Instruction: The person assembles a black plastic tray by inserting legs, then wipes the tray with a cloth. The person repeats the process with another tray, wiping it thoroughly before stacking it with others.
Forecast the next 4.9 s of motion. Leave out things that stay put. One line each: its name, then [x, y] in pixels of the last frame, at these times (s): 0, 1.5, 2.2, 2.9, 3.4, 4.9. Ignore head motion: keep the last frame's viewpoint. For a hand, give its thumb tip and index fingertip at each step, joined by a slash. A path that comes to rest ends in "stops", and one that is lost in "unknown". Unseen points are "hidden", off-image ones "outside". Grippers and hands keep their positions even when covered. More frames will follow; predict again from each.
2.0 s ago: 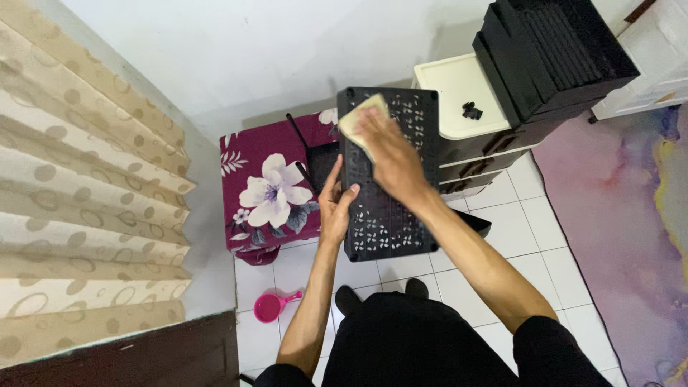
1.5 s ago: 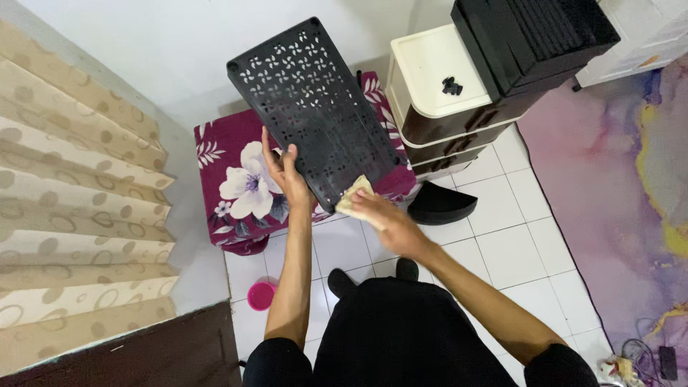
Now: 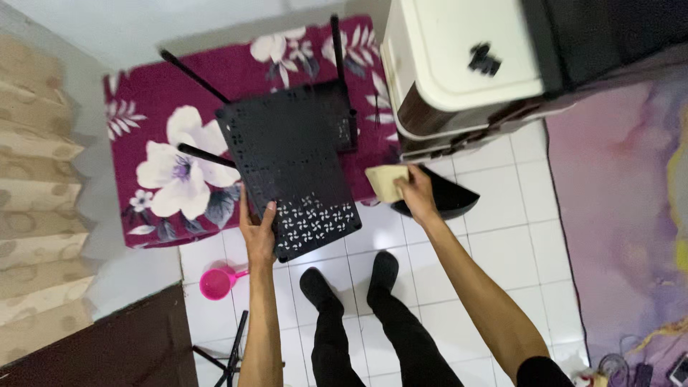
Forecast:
black perforated plastic tray: [288, 172] [288, 191] [256, 99] [264, 90] [266, 94] [239, 77]
black plastic tray with legs: [328, 116] [328, 116] [328, 116] [328, 116] [328, 116] [304, 146]
yellow cloth: [387, 182] hidden [370, 183] stops
left hand: [275, 204]/[247, 184] [216, 210]/[221, 178] [154, 170]/[170, 150] [177, 137]/[182, 130] [180, 138]/[191, 132] [198, 163]/[200, 151]
right hand: [396, 183]/[394, 169] [349, 273]/[373, 238] [389, 109]/[391, 88] [361, 92]/[363, 77] [356, 94]/[357, 82] [237, 143]/[227, 134]

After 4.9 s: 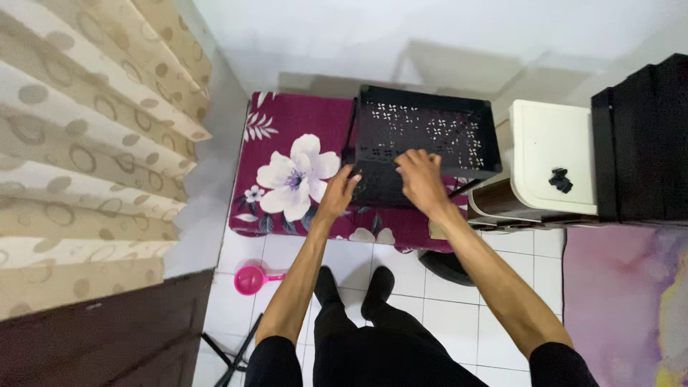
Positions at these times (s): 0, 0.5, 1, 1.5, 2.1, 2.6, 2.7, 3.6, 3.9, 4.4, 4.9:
black perforated plastic tray: [426, 131] [475, 146] [453, 176] [435, 181] [443, 188] [436, 190] [440, 188] [430, 173] stops
black plastic tray with legs: [378, 183] [331, 174] [307, 168] [317, 181] [326, 174] [315, 180] [314, 179] [316, 182] [318, 181] [319, 180] [324, 175]
left hand: [359, 175]/[358, 167] [383, 157]/[380, 142] [376, 190]/[383, 174] [396, 218]/[396, 205] [398, 190]/[394, 175] [411, 146]/[410, 136] [410, 146]/[409, 136] [414, 142]/[411, 136] [414, 142]/[411, 137] [419, 159]/[418, 142] [414, 213]/[410, 202]
right hand: [400, 171]/[397, 163] [494, 169]/[502, 158] [454, 194]/[470, 189] [428, 207]/[442, 195] [440, 211]/[468, 195] [448, 185]/[451, 178] [454, 181]/[458, 175] [439, 175]/[440, 160] [436, 175]/[443, 158] [433, 174]/[437, 156] [435, 173]/[438, 156]

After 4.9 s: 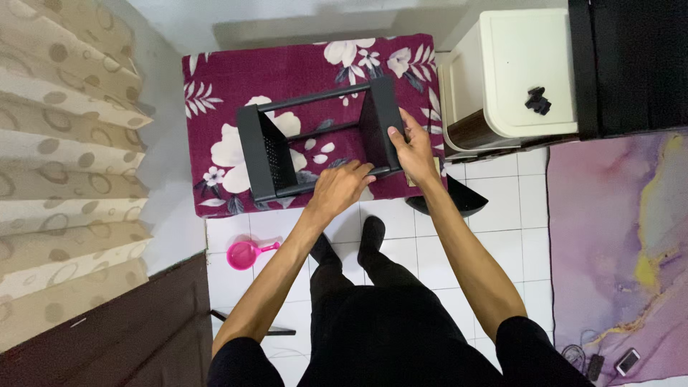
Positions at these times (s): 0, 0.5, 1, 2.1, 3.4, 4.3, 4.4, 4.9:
black perforated plastic tray: [383, 126] [380, 124] [378, 115] [352, 47] [307, 103] [304, 102] [301, 103] [313, 121]
black plastic tray with legs: [267, 153] [265, 156] [263, 156] [319, 170] [403, 153] [395, 173] [395, 172] [399, 181]
left hand: [373, 179]/[368, 167] [373, 177]/[369, 165] [375, 170]/[370, 157] [254, 115]/[260, 115] [304, 172]/[295, 163] [307, 137]/[311, 119] [302, 142]/[306, 124] [311, 119]/[293, 91]
right hand: [390, 129]/[392, 106] [389, 128]/[392, 106] [386, 121]/[393, 96] [450, 96]/[428, 91] [340, 145]/[348, 118] [331, 159]/[334, 146] [330, 161]/[330, 152] [320, 186]/[322, 178]

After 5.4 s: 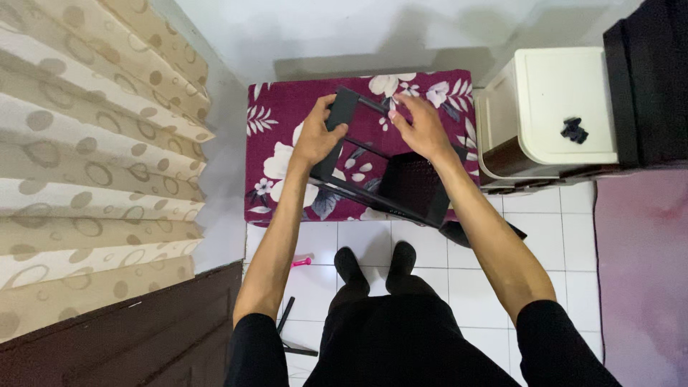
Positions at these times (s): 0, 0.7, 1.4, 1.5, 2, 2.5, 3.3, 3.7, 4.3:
black perforated plastic tray: [334, 134] [335, 154] [346, 195] [349, 189] [345, 183] [341, 167] [331, 146] [330, 163] [341, 170]
black plastic tray with legs: [417, 188] [478, 182] [516, 201] [516, 192] [504, 193] [478, 151] [493, 188] [540, 143] [553, 165]
left hand: [346, 126]/[337, 97] [358, 144]/[342, 107] [333, 120]/[379, 135] [336, 124]/[380, 141] [336, 112]/[340, 133] [362, 129]/[345, 111] [348, 178]/[321, 121] [287, 102]/[353, 119] [325, 105]/[326, 74]
right hand: [389, 112]/[394, 92] [388, 138]/[389, 123] [394, 169]/[396, 154] [391, 173]/[394, 155] [384, 171]/[385, 153] [378, 208]/[378, 191] [408, 83]/[412, 50] [392, 154]/[396, 126] [397, 170]/[404, 149]

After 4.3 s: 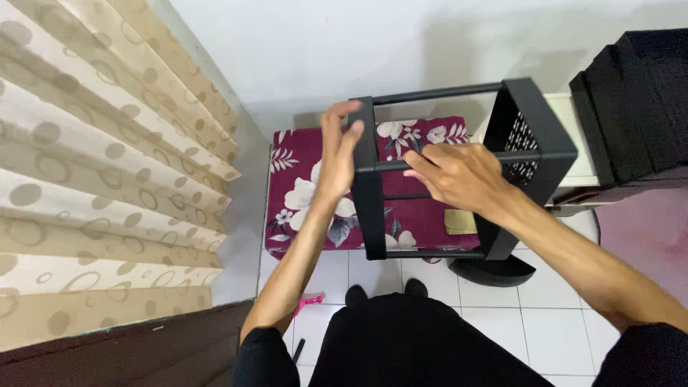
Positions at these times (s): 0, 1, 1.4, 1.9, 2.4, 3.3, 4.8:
black perforated plastic tray: [367, 177] [354, 180] [360, 198] [363, 199] [356, 206] [354, 167] [354, 185]
black plastic tray with legs: [523, 161] [491, 194] [523, 191] [519, 184] [500, 187] [463, 181] [509, 171]
left hand: [355, 129]/[354, 111] [363, 167]/[330, 131] [345, 133]/[370, 150] [352, 146]/[373, 161] [344, 136]/[331, 142] [372, 176]/[348, 126] [341, 112]/[320, 109]
right hand: [409, 175]/[414, 159] [417, 144]/[423, 134] [418, 165]/[429, 153] [413, 180]/[424, 168] [397, 194]/[413, 182] [429, 171]/[438, 143] [411, 178]/[413, 163]

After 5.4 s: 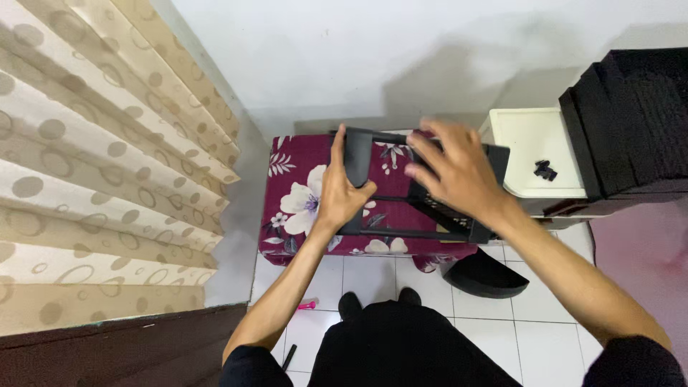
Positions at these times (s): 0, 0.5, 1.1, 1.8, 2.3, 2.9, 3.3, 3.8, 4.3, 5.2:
black perforated plastic tray: [353, 181] [355, 213] [363, 217] [401, 145] [415, 127] [409, 144] [423, 172] [429, 178] [411, 153] [430, 161]
black plastic tray with legs: [462, 196] [509, 213] [519, 208] [435, 230] [411, 242] [317, 199] [319, 209] [317, 210] [339, 218] hidden
left hand: [367, 185]/[336, 128] [322, 136]/[359, 140] [351, 153]/[377, 173] [267, 175]/[284, 168] [313, 171]/[321, 169] [389, 183]/[388, 179] [369, 184]/[365, 176] [375, 185]/[366, 179] [324, 171]/[321, 179] [333, 190]/[345, 177]
right hand: [413, 174]/[417, 144] [409, 176]/[420, 166] [412, 191]/[422, 176] [513, 122]/[512, 153] [483, 142]/[475, 154] [406, 172]/[413, 140] [417, 157]/[415, 153] [415, 166]/[413, 163] [488, 166]/[486, 146] [504, 202]/[507, 166]

